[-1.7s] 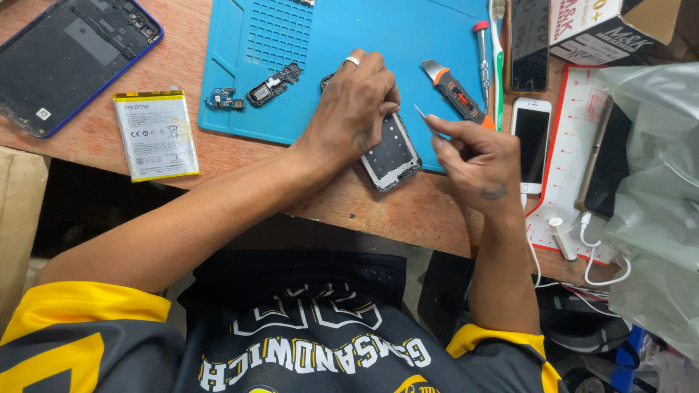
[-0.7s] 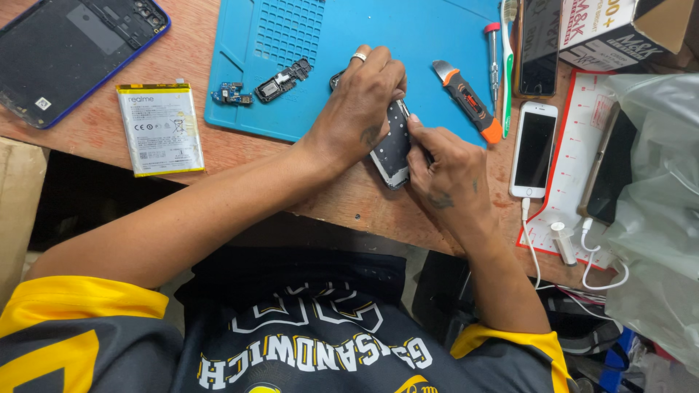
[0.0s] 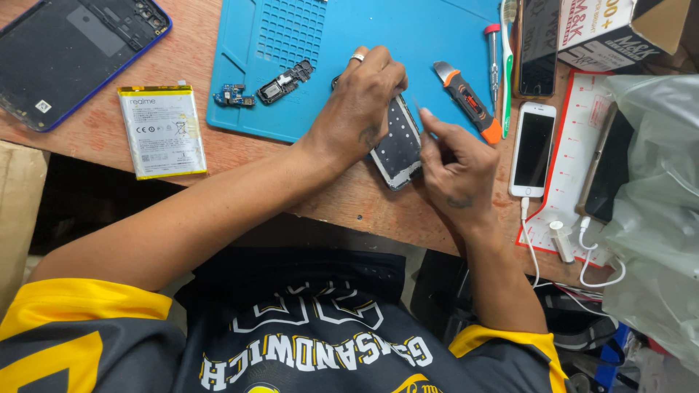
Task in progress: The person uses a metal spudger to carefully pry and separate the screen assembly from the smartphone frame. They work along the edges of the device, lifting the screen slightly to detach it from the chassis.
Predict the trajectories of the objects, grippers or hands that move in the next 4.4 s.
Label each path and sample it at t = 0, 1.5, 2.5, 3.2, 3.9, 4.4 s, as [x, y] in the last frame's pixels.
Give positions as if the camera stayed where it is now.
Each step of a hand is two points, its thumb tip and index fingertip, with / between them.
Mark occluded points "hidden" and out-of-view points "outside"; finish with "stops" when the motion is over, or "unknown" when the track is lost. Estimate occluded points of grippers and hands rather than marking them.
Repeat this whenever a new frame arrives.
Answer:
thin metal spudger (tweezer-like pry tool): [425, 120] [415, 115] [421, 125] [411, 111] stops
left hand: [386, 95]/[398, 91] [373, 103]/[394, 83] [396, 93]/[396, 95] [380, 107]/[404, 69] [376, 107]/[403, 68] [398, 106]/[404, 83]
right hand: [427, 132]/[424, 110] [419, 135]/[412, 109] [426, 138]/[423, 116] [417, 135]/[409, 112] [419, 129]/[414, 105] [418, 127]/[416, 105]

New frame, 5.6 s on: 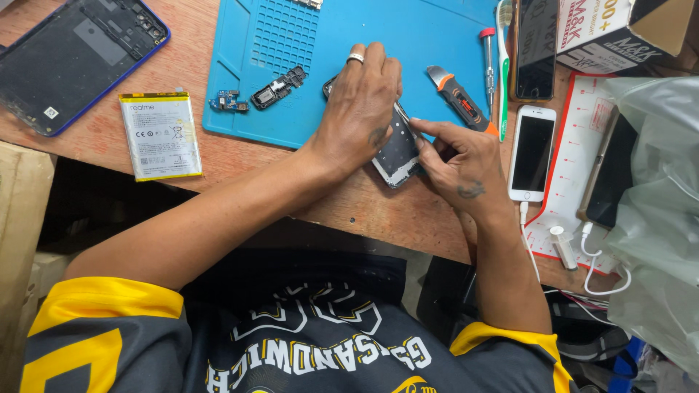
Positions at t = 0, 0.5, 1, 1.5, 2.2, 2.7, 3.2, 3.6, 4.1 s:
thin metal spudger (tweezer-like pry tool): [412, 127] [409, 121] [410, 122] [408, 122] [412, 122] [407, 122] [407, 118] [412, 112] [430, 138]
left hand: [380, 106]/[390, 90] [378, 106]/[390, 89] [378, 95]/[386, 92] [387, 79]/[385, 78] [381, 110]/[399, 74] [372, 106]/[398, 78] [369, 103]/[393, 78] [368, 103]/[394, 77] [405, 111]/[396, 115]
right hand: [419, 141]/[414, 118] [413, 135]/[411, 115] [416, 136]/[413, 114] [414, 135]/[410, 114] [422, 145]/[415, 123] [419, 142]/[411, 124] [413, 137]/[409, 117] [414, 132]/[412, 111] [437, 152]/[434, 128]

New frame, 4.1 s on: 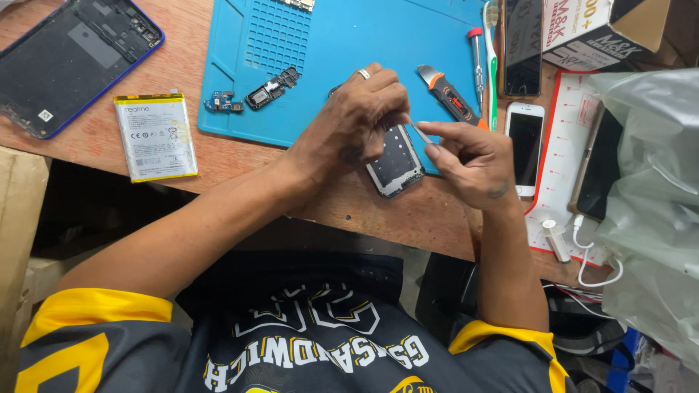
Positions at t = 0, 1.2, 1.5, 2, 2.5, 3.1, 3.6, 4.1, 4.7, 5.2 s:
black and silver smartphone frame: [378, 134] [382, 132] [382, 132] [382, 132] [380, 138] [386, 143] [391, 158] [423, 161] [374, 123] [349, 123]
thin metal spudger (tweezer-like pry tool): [424, 136] [441, 112] [435, 121] [433, 114] [439, 227] [440, 153] [445, 174] [483, 177] [437, 143] [409, 160]
left hand: [398, 110]/[388, 115] [396, 215]/[386, 210] [388, 304]/[376, 300] [381, 198]/[390, 195] [383, 79]/[375, 78] [380, 88]/[373, 87] [377, 80]/[377, 63] [365, 78]/[348, 94] [391, 157]/[337, 96] [357, 163]/[321, 101]
right hand: [431, 150]/[427, 126] [433, 124]/[439, 118] [410, 111]/[418, 109] [419, 99]/[423, 113] [412, 252]/[413, 224] [443, 169]/[441, 139] [428, 176]/[440, 166] [465, 167]/[465, 171] [413, 139]/[415, 148] [411, 176]/[416, 154]

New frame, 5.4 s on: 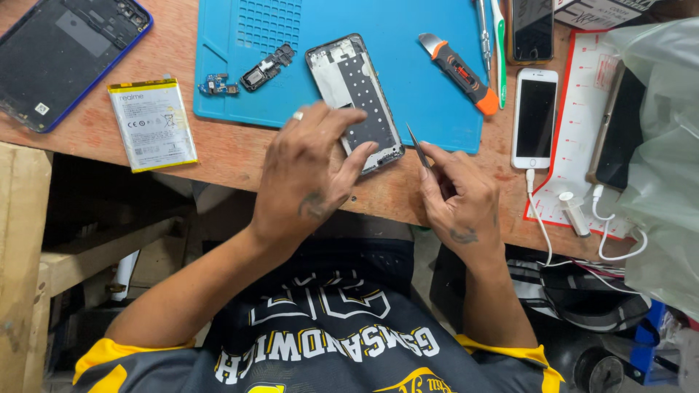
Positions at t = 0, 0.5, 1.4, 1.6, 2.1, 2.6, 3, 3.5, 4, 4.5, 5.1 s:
thin metal spudger (tweezer-like pry tool): [419, 151] [400, 138] [445, 129] [441, 136] [435, 157] [414, 155] [415, 156] [414, 155] [411, 153] [428, 137] [403, 130]
left hand: [370, 149]/[358, 113] [393, 165]/[373, 91] [397, 115]/[393, 121] [398, 117]/[392, 116] [411, 93]/[385, 100] [399, 159]/[372, 80] [398, 169]/[376, 88] [398, 168]/[376, 90] [398, 168]/[377, 88] [383, 142]/[369, 92] [392, 156]/[361, 81]
right hand: [425, 170]/[425, 143] [407, 165]/[402, 133] [440, 151]/[445, 127] [442, 159]/[444, 140] [436, 175]/[436, 147] [420, 169]/[413, 140] [427, 175]/[416, 145] [428, 174]/[415, 144] [424, 170]/[413, 140] [428, 155]/[430, 123] [415, 158]/[408, 127]

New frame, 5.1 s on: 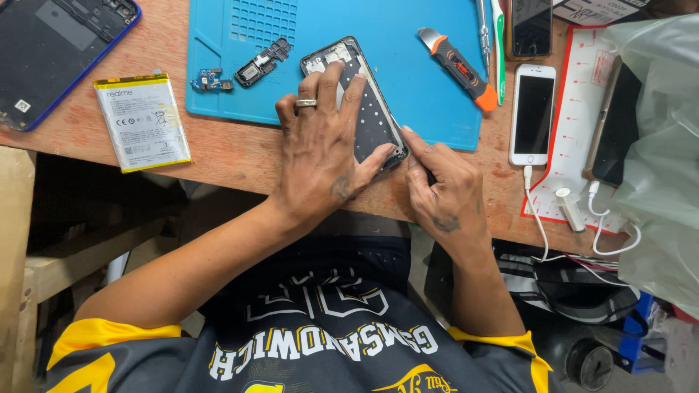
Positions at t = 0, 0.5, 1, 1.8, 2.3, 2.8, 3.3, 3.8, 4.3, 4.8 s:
thin metal spudger (tweezer-like pry tool): [400, 129] [394, 114] [380, 88] [381, 93] [384, 94] [381, 82] [374, 74] [378, 81] [383, 76] [379, 86]
right hand: [412, 157]/[404, 126] [408, 147]/[398, 115] [394, 123]/[382, 86] [392, 130]/[384, 92] [403, 123]/[387, 87] [406, 116]/[383, 81] [400, 108]/[382, 76] [399, 116]/[385, 81] [396, 112]/[389, 76] [397, 117]/[385, 84]

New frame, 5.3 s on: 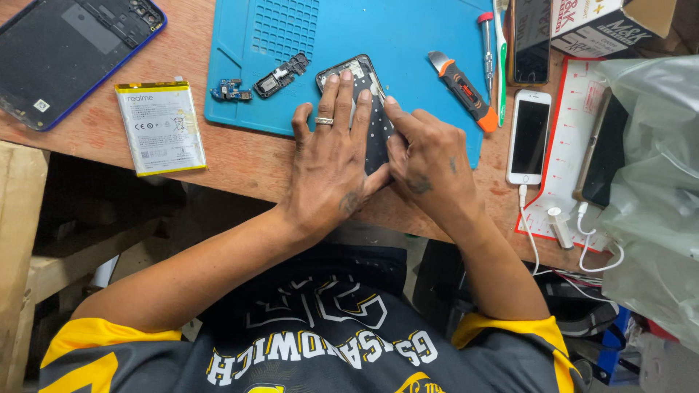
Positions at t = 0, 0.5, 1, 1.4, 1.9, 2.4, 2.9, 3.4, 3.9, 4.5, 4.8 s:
black and silver smartphone frame: [360, 120] [361, 120] [363, 127] [363, 125] [369, 132] [376, 128] stops
thin metal spudger (tweezer-like pry tool): [383, 96] [385, 94] [390, 96] [391, 93] [389, 110] [398, 110] [391, 91] [390, 90] [395, 95] stops
left hand: [394, 166]/[363, 93] [393, 168]/[364, 94] [396, 175]/[367, 98] [395, 173]/[366, 97] [398, 178]/[371, 102] [401, 165]/[360, 79] [398, 164]/[362, 76] [399, 164]/[361, 80] stops
right hand: [395, 133]/[387, 97] [396, 128]/[388, 93] [397, 125]/[395, 97] [402, 122]/[400, 93] [406, 142]/[397, 110] [410, 142]/[404, 112] [406, 128]/[396, 96] [404, 123]/[395, 90] [406, 123]/[403, 95] stops

